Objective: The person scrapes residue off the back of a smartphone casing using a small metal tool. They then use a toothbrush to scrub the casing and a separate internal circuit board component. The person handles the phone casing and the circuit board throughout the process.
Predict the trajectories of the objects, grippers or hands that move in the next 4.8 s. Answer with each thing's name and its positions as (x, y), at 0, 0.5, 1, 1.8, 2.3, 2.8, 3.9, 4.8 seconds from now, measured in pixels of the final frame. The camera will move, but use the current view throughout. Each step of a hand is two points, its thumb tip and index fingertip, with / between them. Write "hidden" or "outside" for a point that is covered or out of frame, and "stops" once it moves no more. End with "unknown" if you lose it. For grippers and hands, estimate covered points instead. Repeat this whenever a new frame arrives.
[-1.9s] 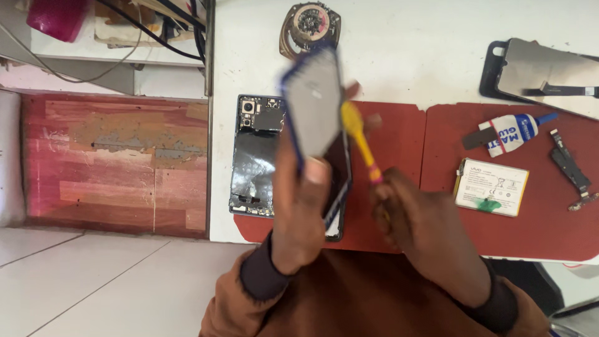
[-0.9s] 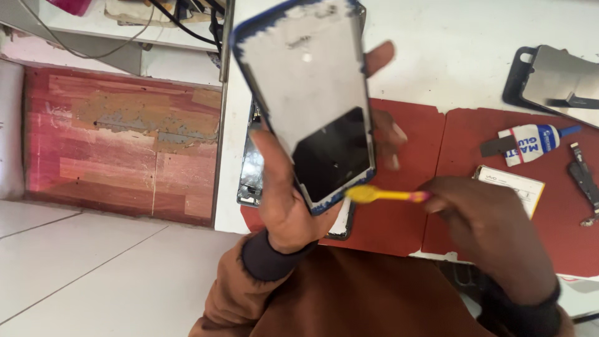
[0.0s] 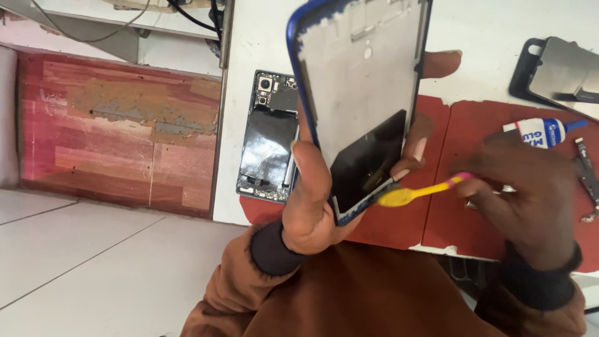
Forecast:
blue phone casing frame: (360, 98) (369, 103) (398, 123) (420, 227) (396, 196) (378, 182) (382, 180) (374, 167)
yellow and pink toothbrush: (454, 182) (419, 197) (480, 211) (459, 173) (481, 143) (523, 98) (467, 143) (469, 134)
left hand: (289, 145)/(375, 59) (302, 168)/(379, 61) (339, 101)/(415, 103) (407, 166)/(452, 225) (378, 136)/(430, 189) (359, 136)/(419, 123) (364, 152)/(445, 184) (364, 166)/(380, 220)
right hand: (459, 186)/(468, 179) (422, 195)/(437, 178) (488, 204)/(486, 177) (468, 179)/(448, 133) (494, 140)/(489, 124) (508, 123)/(512, 105) (503, 140)/(513, 115) (484, 140)/(522, 126)

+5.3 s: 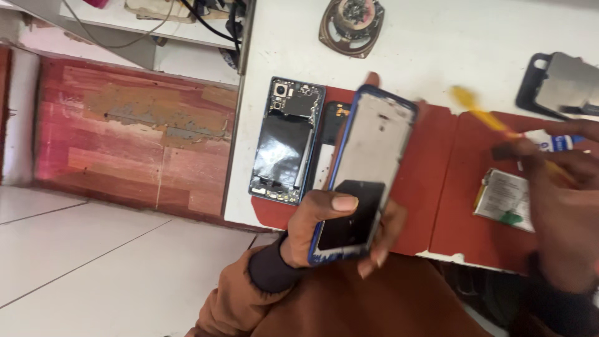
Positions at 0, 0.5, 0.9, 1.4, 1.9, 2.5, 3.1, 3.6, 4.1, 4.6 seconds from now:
blue phone casing frame: (363, 176) (385, 181) (395, 181) (379, 146) (305, 124) (369, 172) (384, 182) (386, 176) stops
yellow and pink toothbrush: (513, 137) (517, 171) (473, 151) (450, 144) (567, 130) (456, 143) (448, 141) stops
left hand: (349, 183)/(373, 237) (357, 191)/(391, 273) (396, 211)/(417, 193) (397, 195)/(367, 64) (306, 153)/(313, 73) (326, 219)/(327, 198) (339, 215)/(346, 202) (353, 200)/(423, 163) (346, 204)/(419, 167) (348, 202)/(422, 171)
right hand: (525, 159)/(537, 157) (526, 181)/(524, 178) (480, 150)/(487, 149) (458, 156)/(448, 166) (561, 158)/(545, 165) (450, 159)/(458, 165) (435, 168)/(450, 167) (452, 157)/(458, 169) (454, 156)/(459, 161) (453, 155)/(460, 157)

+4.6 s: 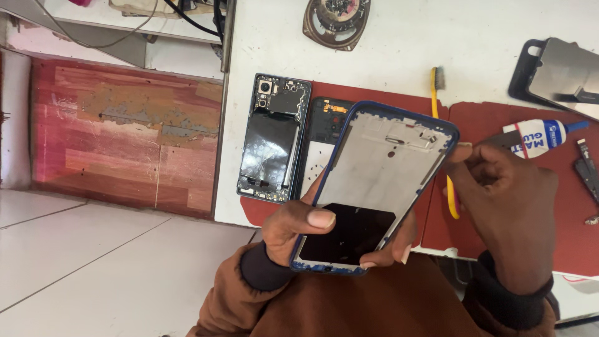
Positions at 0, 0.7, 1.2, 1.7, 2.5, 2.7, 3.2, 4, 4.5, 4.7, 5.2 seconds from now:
blue phone casing frame: (374, 187) (377, 188) (378, 187) (378, 188) (379, 189) (379, 189) (380, 187) (380, 189) (383, 189) (386, 192) (435, 177)
left hand: (332, 216)/(412, 178) (332, 212)/(410, 180) (334, 214)/(412, 185) (334, 214)/(415, 180) (331, 216)/(412, 182) (330, 217)/(409, 183) (332, 215)/(411, 183) (331, 216)/(415, 175) (334, 220)/(413, 176) (360, 239)/(416, 155) (411, 238)/(397, 130)
right hand: (449, 156)/(458, 158) (452, 159)/(457, 157) (451, 156)/(457, 157) (453, 159)/(456, 159) (451, 159)/(457, 165) (450, 158)/(456, 166) (452, 157)/(455, 162) (454, 162)/(455, 166) (456, 161)/(458, 168) (453, 158)/(458, 161) (496, 203)/(464, 150)

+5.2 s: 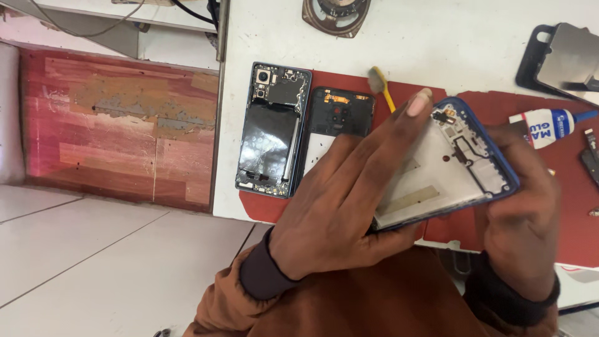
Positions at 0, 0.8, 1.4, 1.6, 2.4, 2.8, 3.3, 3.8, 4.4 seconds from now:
blue phone casing frame: (440, 168) (425, 160) (438, 145) (446, 141) (472, 128) (479, 169) (447, 175) (447, 196) (461, 187)
phone circuit board: hidden hidden hidden hidden (397, 103) (435, 136) (435, 132) (400, 104) (403, 93)
left hand: (415, 232)/(401, 120) (412, 215)/(408, 122) (414, 201)/(414, 109) (412, 192)/(419, 100) (460, 151)/(378, 42) (467, 162)/(459, 63) (442, 164)/(440, 92) (372, 101)/(379, 128) (362, 98)/(400, 113)
right hand: (506, 196)/(471, 140) (462, 180)/(456, 156) (435, 173)/(424, 151) (434, 161)/(417, 140) (470, 194)/(462, 144) (469, 203)/(446, 175) (454, 207)/(440, 172) (466, 214)/(450, 178) (503, 202)/(489, 178)

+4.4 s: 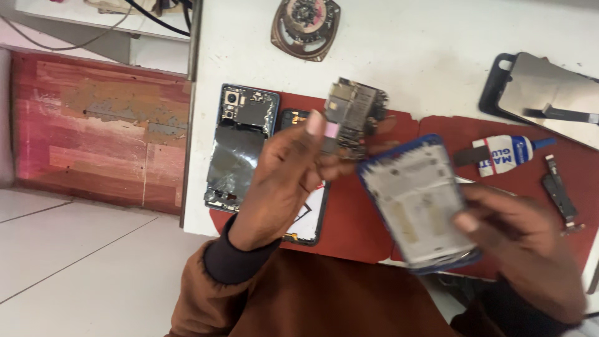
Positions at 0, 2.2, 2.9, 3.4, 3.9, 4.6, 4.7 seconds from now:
blue phone casing frame: (419, 204) (452, 184) stops
yellow and pink toothbrush: (346, 103) (346, 103) (403, 121) (421, 120) (387, 160) (373, 160) (373, 160)
phone circuit board: (354, 118) (206, 200) (305, 186) (335, 159) (330, 158) (342, 152) (341, 152)
small camera module with copper flex: hidden hidden (331, 205) (361, 173) (359, 161) (369, 155) (367, 157)
left hand: (314, 122)/(354, 135) (204, 232)/(159, 140) (313, 231)/(277, 136) (345, 206)/(315, 119) (350, 192)/(299, 131) (332, 161)/(342, 145) (334, 165)/(341, 147)
right hand: (463, 218)/(453, 193) outside (409, 125)/(390, 136) (402, 117)/(385, 130) (386, 141)/(392, 136) (370, 183)/(363, 162) (367, 183)/(362, 163)

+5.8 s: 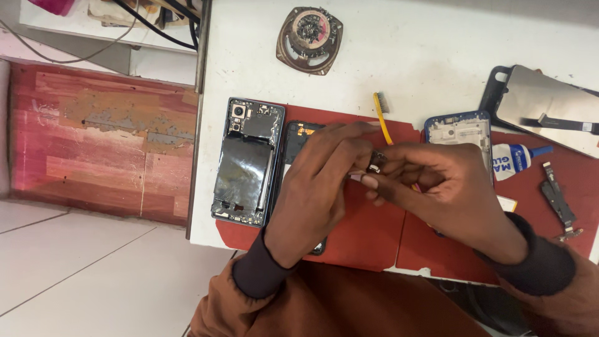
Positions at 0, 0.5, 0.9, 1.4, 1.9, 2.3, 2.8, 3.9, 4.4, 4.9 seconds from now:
phone circuit board: (367, 165) (357, 159) (354, 154) (368, 152) (350, 156) (355, 166) (383, 202) (387, 197) (513, 57) (459, 79)
small camera module with copper flex: (376, 164) (373, 146) (375, 144) (379, 141) (421, 140) (453, 160) hidden hidden (451, 163) (451, 163)
tiny black phone component: hidden hidden hidden hidden hidden hidden hidden (343, 168) (396, 180) (446, 191)
left hand: (347, 172)/(361, 151) (355, 153)/(353, 142) (354, 153)/(353, 138) (360, 156)/(362, 143) (345, 160)/(337, 140) (355, 180)/(330, 138) (353, 195)/(375, 182) (324, 164)/(328, 158) (437, 206)/(461, 186) (418, 167)/(413, 145)
right hand: (375, 185)/(372, 166) (388, 159)/(380, 145) (388, 150)/(388, 136) (389, 149)/(391, 133) (423, 148)/(430, 138) (457, 173)/(469, 155) (408, 194)/(410, 174) (423, 203)/(425, 195) (525, 116)/(550, 98) (492, 109)/(500, 90)

